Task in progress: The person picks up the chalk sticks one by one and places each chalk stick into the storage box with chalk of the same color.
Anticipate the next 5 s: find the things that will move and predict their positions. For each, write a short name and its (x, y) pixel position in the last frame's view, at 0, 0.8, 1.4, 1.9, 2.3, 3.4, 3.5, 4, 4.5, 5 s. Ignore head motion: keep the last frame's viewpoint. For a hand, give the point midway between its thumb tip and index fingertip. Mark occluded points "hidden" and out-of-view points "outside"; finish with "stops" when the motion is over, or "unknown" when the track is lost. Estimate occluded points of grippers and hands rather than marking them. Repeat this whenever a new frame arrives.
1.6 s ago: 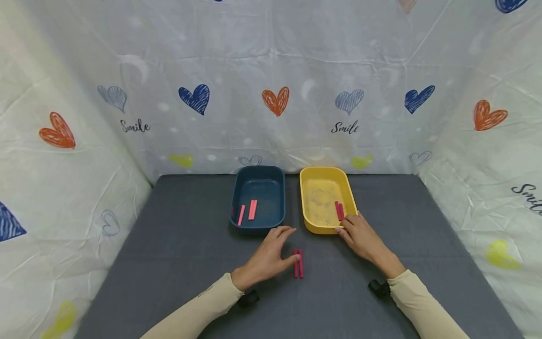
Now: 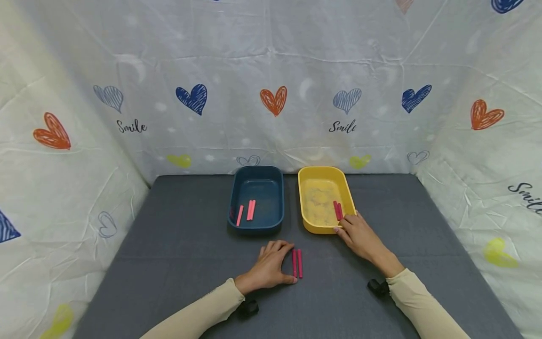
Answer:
dark pink chalk stick: (295, 263) (294, 260) (298, 252) (303, 237) (306, 221) (317, 196) (317, 195) (322, 192) (329, 192) (330, 197)
left hand: (279, 259) (280, 256) (283, 249) (288, 234) (291, 220) (301, 196) (302, 195) (306, 191) (313, 192) (314, 196)

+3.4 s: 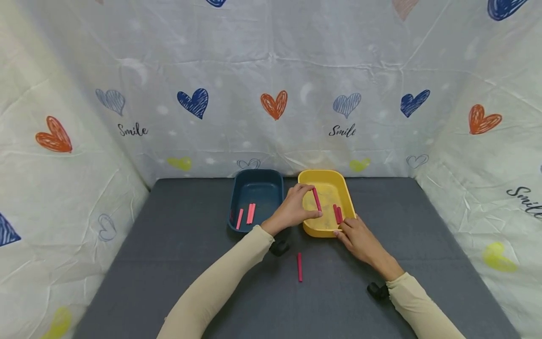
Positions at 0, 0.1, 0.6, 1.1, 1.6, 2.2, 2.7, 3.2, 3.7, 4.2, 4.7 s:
dark pink chalk stick: (317, 200) (317, 198) (322, 195) (328, 195) (329, 200) (331, 207) (331, 211) stops
left hand: (301, 199) (302, 198) (306, 195) (313, 195) (314, 199) (316, 206) (316, 210) (318, 209) (322, 199) (325, 192) (317, 190)

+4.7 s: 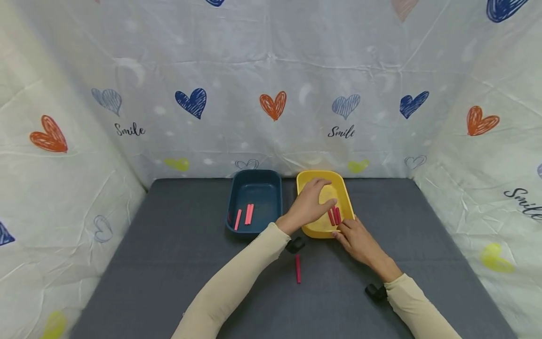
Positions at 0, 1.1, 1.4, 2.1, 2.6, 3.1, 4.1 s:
left hand: (316, 190) (295, 212) (291, 226) (286, 250) (284, 258) (284, 262) (285, 263)

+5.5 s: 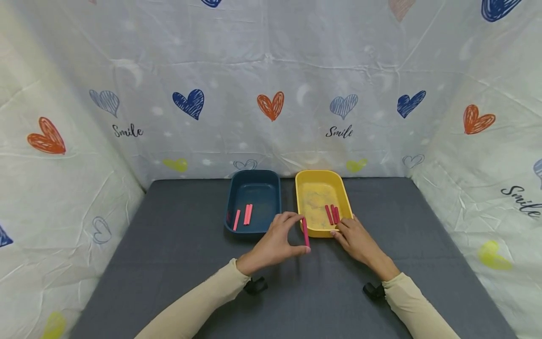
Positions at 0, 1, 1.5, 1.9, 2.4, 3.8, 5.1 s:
dark pink chalk stick: (306, 233) (311, 208) (315, 204) (318, 199) (318, 200) (326, 206) (325, 216)
left hand: (291, 231) (296, 208) (299, 203) (303, 199) (302, 200) (310, 205) (308, 206)

